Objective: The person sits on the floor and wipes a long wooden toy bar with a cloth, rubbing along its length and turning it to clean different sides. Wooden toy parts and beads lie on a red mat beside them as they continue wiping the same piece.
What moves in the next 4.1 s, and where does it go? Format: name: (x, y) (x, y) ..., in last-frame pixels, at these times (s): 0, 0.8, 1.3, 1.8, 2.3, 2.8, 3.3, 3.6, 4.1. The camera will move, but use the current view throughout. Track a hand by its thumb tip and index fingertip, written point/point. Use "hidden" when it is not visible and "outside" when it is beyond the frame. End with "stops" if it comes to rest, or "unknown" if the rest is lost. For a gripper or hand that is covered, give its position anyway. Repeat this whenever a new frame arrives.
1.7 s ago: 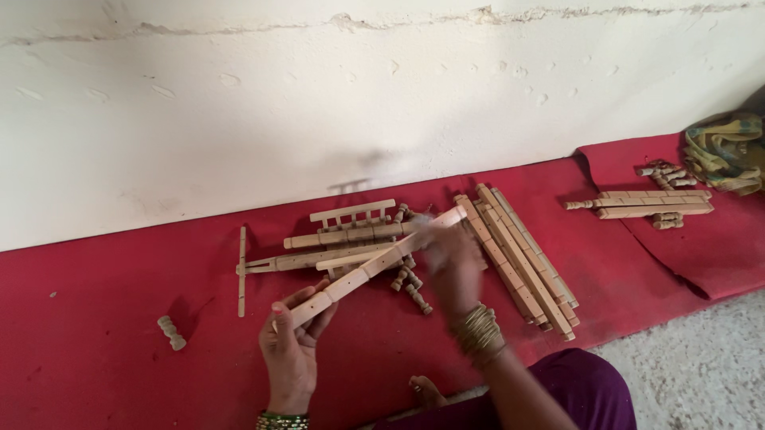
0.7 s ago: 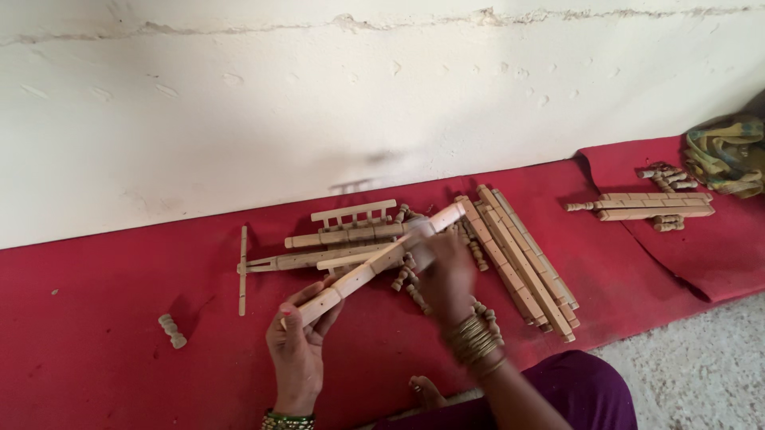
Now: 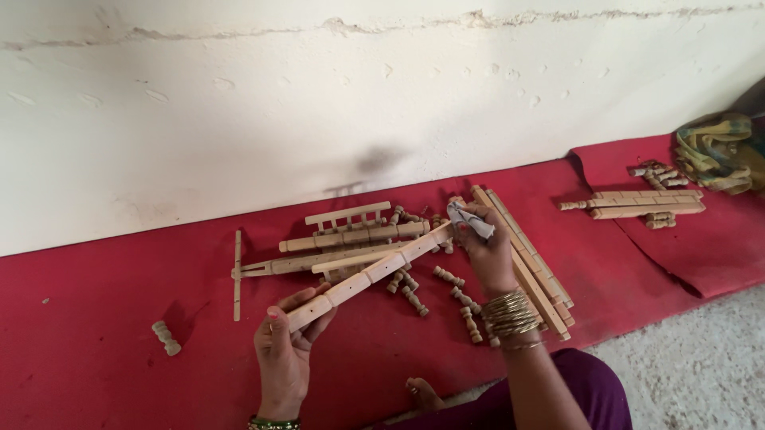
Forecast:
long grooved wooden bar: (366, 277) (349, 276) (385, 273) (370, 271) (360, 278) (374, 278) (360, 272) stops
small grey-white cloth: (467, 217) (447, 232) (355, 297) (360, 292) (451, 232) (333, 311) (359, 292) (375, 278) (472, 223)
left hand: (271, 308)/(309, 293) (260, 302)/(296, 296) (273, 310)/(312, 300) (274, 314)/(315, 295) (262, 315)/(304, 297) (278, 312)/(313, 299) (260, 313)/(300, 300) (255, 312)/(295, 301) (246, 306)/(283, 296)
right hand: (461, 229)/(462, 214) (445, 235)/(442, 219) (361, 286)/(354, 276) (363, 293)/(359, 284) (444, 233)/(442, 220) (341, 314)/(335, 299) (365, 300)/(360, 284) (377, 282)/(370, 269) (465, 227)/(465, 213)

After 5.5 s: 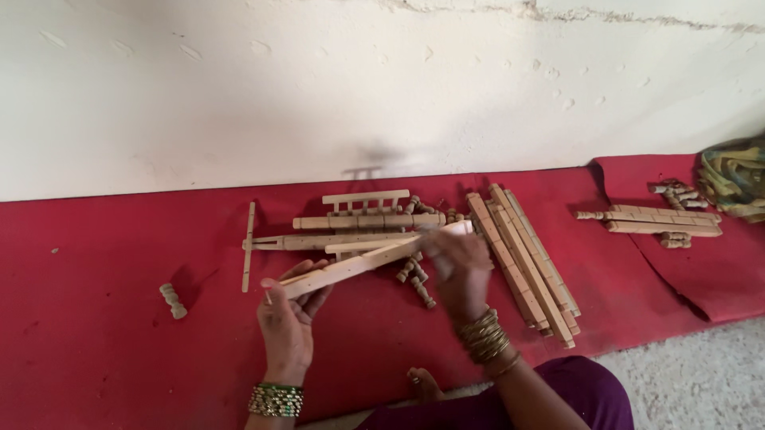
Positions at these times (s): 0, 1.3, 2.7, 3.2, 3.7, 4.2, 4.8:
long grooved wooden bar: (371, 259) (366, 257) (378, 261) (386, 264) (373, 260) (380, 257) (386, 264)
small grey-white cloth: (434, 242) (430, 228) (362, 271) (337, 292) (471, 223) (486, 232) (398, 256)
left hand: (270, 280)/(308, 269) (260, 283)/(301, 271) (274, 286)/(311, 276) (280, 284)/(319, 273) (265, 277)/(304, 267) (274, 270)/(313, 265) (304, 282)/(340, 271)
right hand: (430, 244)/(420, 239) (429, 234)/(420, 219) (372, 277)/(359, 262) (366, 283)/(359, 265) (473, 230)/(468, 215) (490, 239)/(489, 230) (406, 267)/(392, 254)

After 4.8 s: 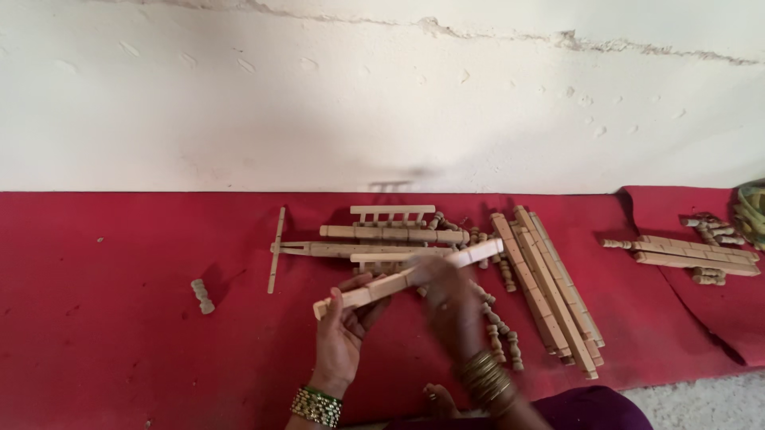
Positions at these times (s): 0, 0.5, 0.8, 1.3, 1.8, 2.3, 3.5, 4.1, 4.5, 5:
long grooved wooden bar: (409, 277) (382, 275) (406, 284) (381, 279) (398, 277) (407, 289) (381, 282) (387, 278) (385, 279) (380, 277)
small grey-white cloth: (421, 270) (482, 250) (368, 305) (482, 252) (405, 283) (367, 302) (483, 254) (497, 250) stops
left hand: (328, 288)/(363, 281) (291, 289)/(337, 278) (320, 295)/(362, 283) (278, 283)/(329, 270) (296, 285)/(343, 273) (307, 294)/(350, 281) (291, 281)/(329, 285) (273, 274)/(339, 273) (288, 278)/(341, 274) (284, 271)/(327, 272)
right hand: (428, 282)/(416, 268) (478, 249)/(478, 235) (381, 301)/(371, 283) (476, 248)/(472, 244) (411, 277)/(405, 265) (374, 302)/(372, 288) (478, 259)/(477, 245) (494, 257)/(491, 245) stops

